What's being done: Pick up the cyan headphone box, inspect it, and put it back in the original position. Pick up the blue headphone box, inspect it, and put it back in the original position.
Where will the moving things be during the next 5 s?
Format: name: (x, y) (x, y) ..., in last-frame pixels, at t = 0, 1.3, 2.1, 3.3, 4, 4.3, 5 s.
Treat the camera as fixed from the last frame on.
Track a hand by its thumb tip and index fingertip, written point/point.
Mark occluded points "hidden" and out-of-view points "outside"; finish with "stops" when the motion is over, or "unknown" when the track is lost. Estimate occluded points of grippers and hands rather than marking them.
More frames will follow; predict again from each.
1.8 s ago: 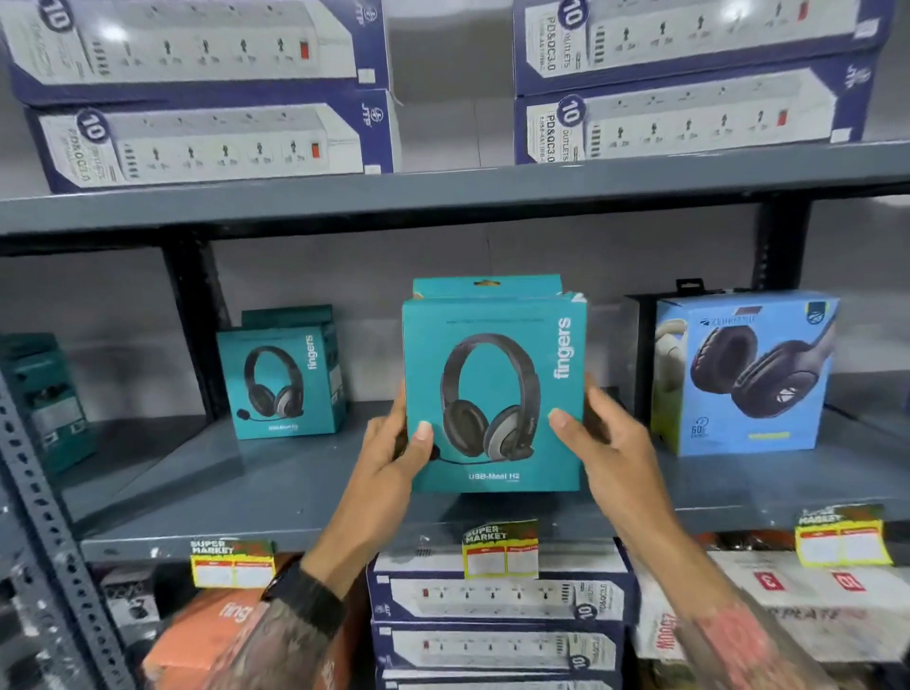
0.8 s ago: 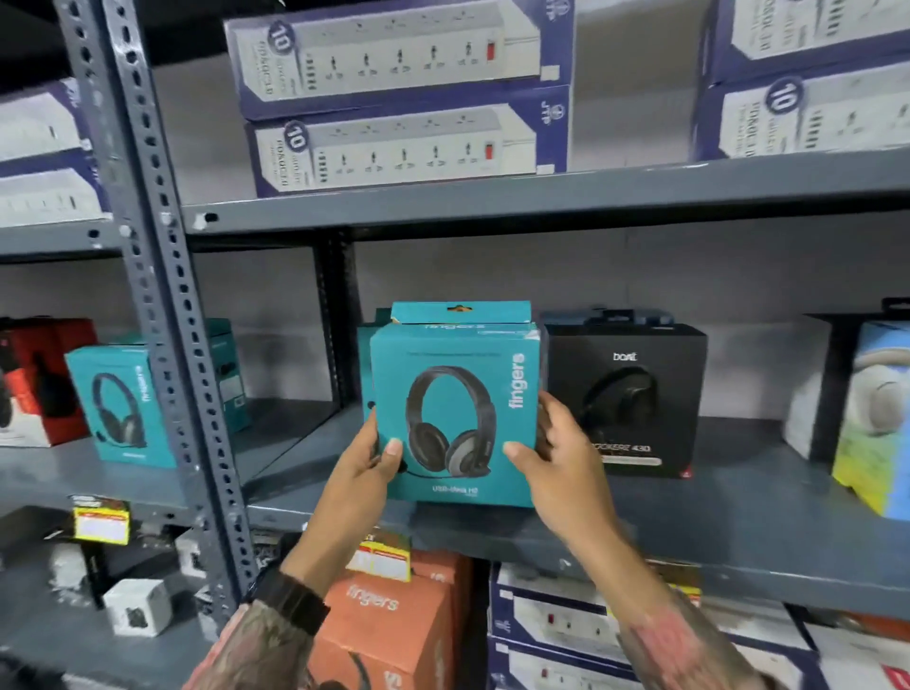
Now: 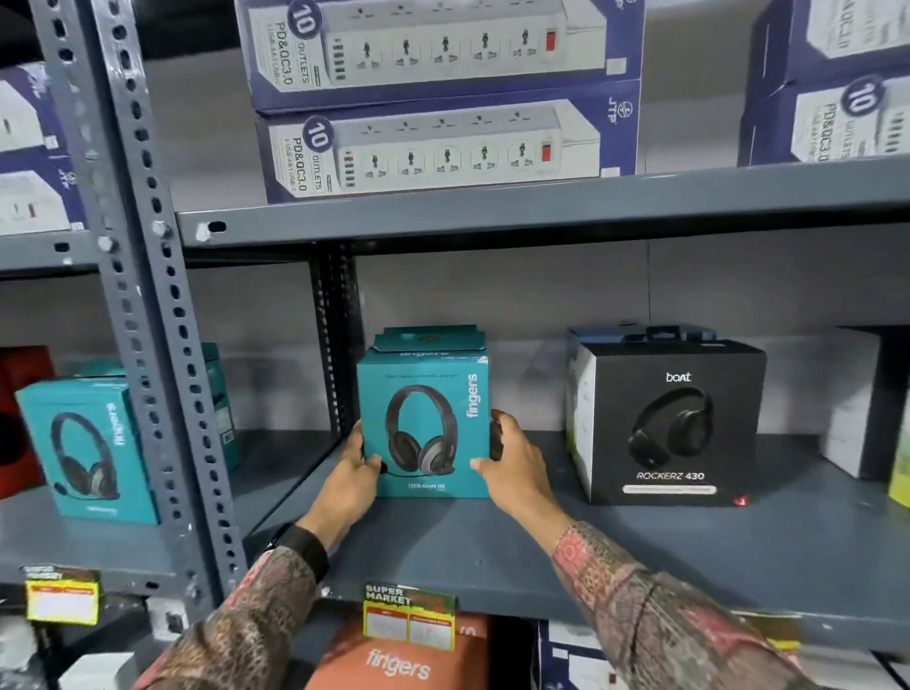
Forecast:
blue Zebronics headphone box: (901, 455) outside outside (829, 478) (614, 470) (517, 466) (480, 459)
left hand: (372, 460)/(367, 420) outside outside (793, 518)/(793, 453) (592, 512)/(562, 446) (481, 509)/(475, 451) (451, 504)/(429, 449)
right hand: (476, 457)/(489, 413) outside outside outside (753, 519)/(744, 459) (629, 502)/(620, 444) (598, 504)/(597, 436)

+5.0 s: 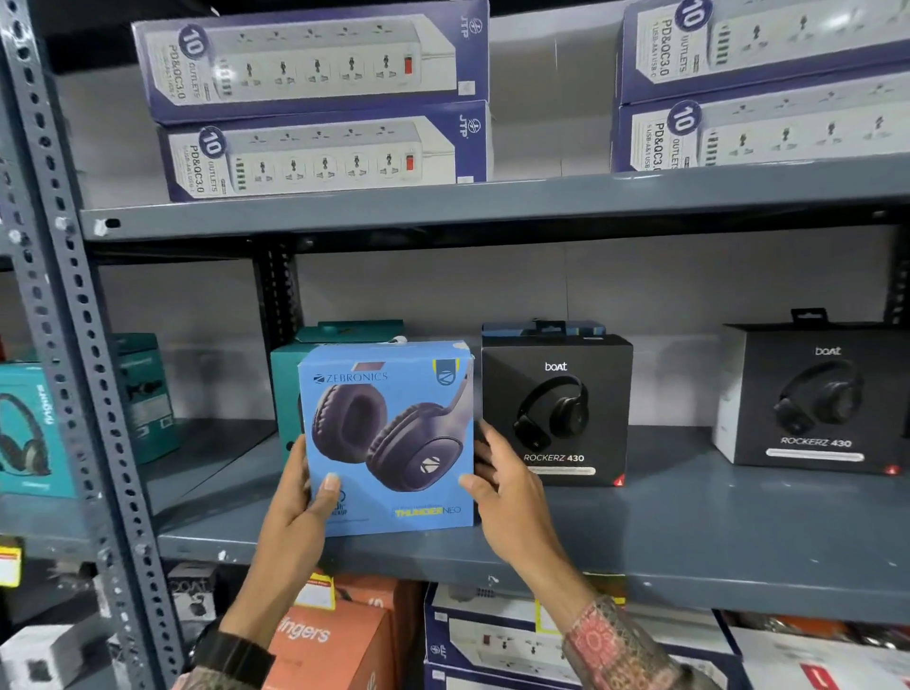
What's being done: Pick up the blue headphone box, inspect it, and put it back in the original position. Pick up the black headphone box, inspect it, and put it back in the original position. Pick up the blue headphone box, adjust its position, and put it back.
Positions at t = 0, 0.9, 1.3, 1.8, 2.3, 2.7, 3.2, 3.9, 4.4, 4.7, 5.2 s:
black boAt headphone box: (556, 413) (556, 413) (583, 417) (627, 425) (611, 434) (689, 438) (900, 439) (878, 431) stops
left hand: (332, 476)/(320, 428) (521, 414)/(465, 404) (526, 427)/(488, 398) (507, 445)/(501, 377) (488, 460)/(480, 390) (568, 464)/(570, 400) (799, 461)/(774, 391) (790, 460)/(756, 402) (653, 420)/(641, 372) (412, 423)/(406, 385) (335, 476)/(327, 418)
right hand: (471, 479)/(479, 420) (605, 423)/(639, 388) (632, 434)/(643, 401) (719, 455)/(736, 400) (719, 462)/(737, 400) (804, 476)/(820, 414) outside outside (777, 412)/(800, 391) (546, 433)/(564, 399) (436, 462)/(469, 410)

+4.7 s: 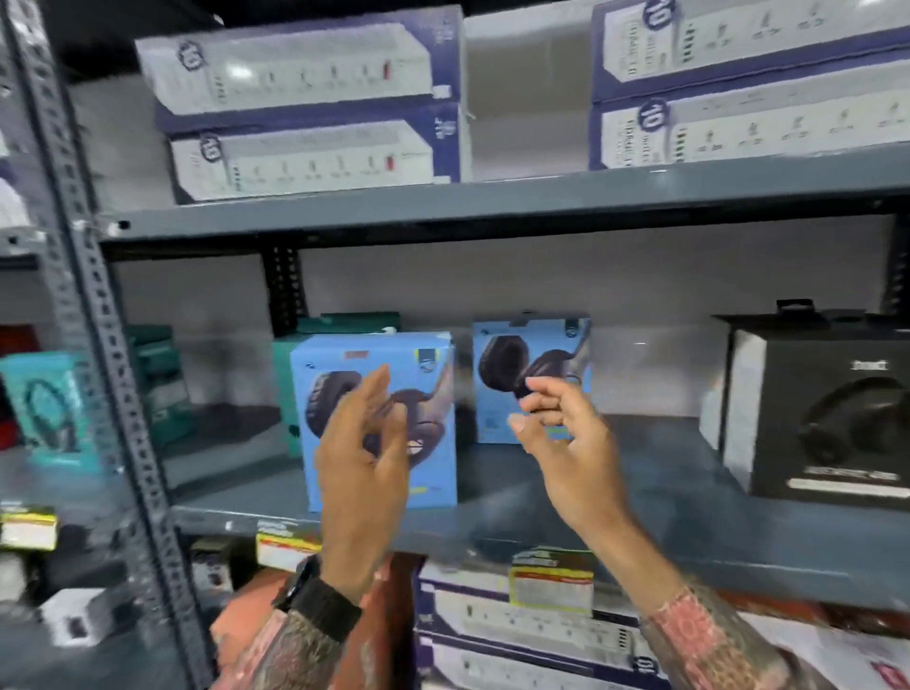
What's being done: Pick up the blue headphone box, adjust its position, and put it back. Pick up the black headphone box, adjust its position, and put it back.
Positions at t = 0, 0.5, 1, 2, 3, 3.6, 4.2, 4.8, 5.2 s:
blue Zebronics headphone box: (375, 423) (385, 427) (452, 416) (533, 410) stops
left hand: (387, 407)/(381, 372) (323, 455)/(318, 403) (381, 438)/(384, 395) (485, 430)/(478, 384) (460, 365)/(504, 381) (476, 374)/(505, 388) (471, 373)/(453, 364) (772, 351)/(712, 352) (785, 363)/(735, 361)
right hand: (511, 418)/(525, 386) (417, 445)/(450, 397) (493, 441)/(516, 392) (576, 443)/(592, 390) (570, 377)/(564, 369) (567, 387)/(564, 382) (576, 383)/(609, 363) outside outside/(892, 363)

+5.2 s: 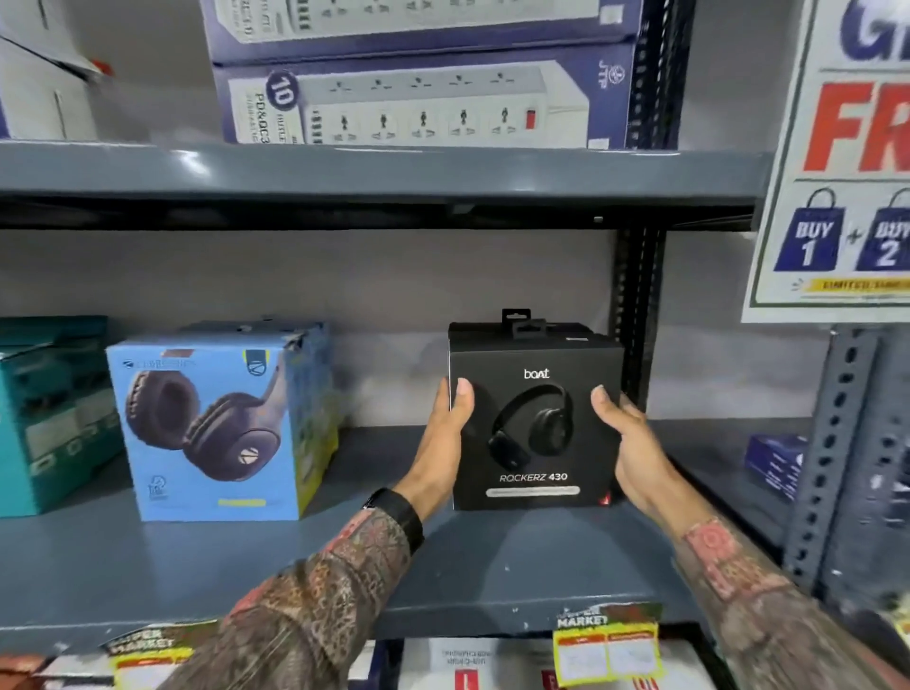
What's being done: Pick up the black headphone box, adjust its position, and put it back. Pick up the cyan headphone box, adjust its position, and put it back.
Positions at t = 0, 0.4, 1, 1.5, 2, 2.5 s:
black boAt headphone box: (536, 425) (536, 422) (533, 423) (390, 447) hidden hidden
left hand: (467, 377)/(462, 371) (471, 380)/(486, 390) (453, 391)/(462, 396) (107, 412)/(116, 372) outside outside
right hand: (598, 387)/(583, 371) (610, 379)/(579, 374) (597, 385)/(600, 381) (221, 417)/(241, 399) outside/(76, 389) outside/(30, 406)

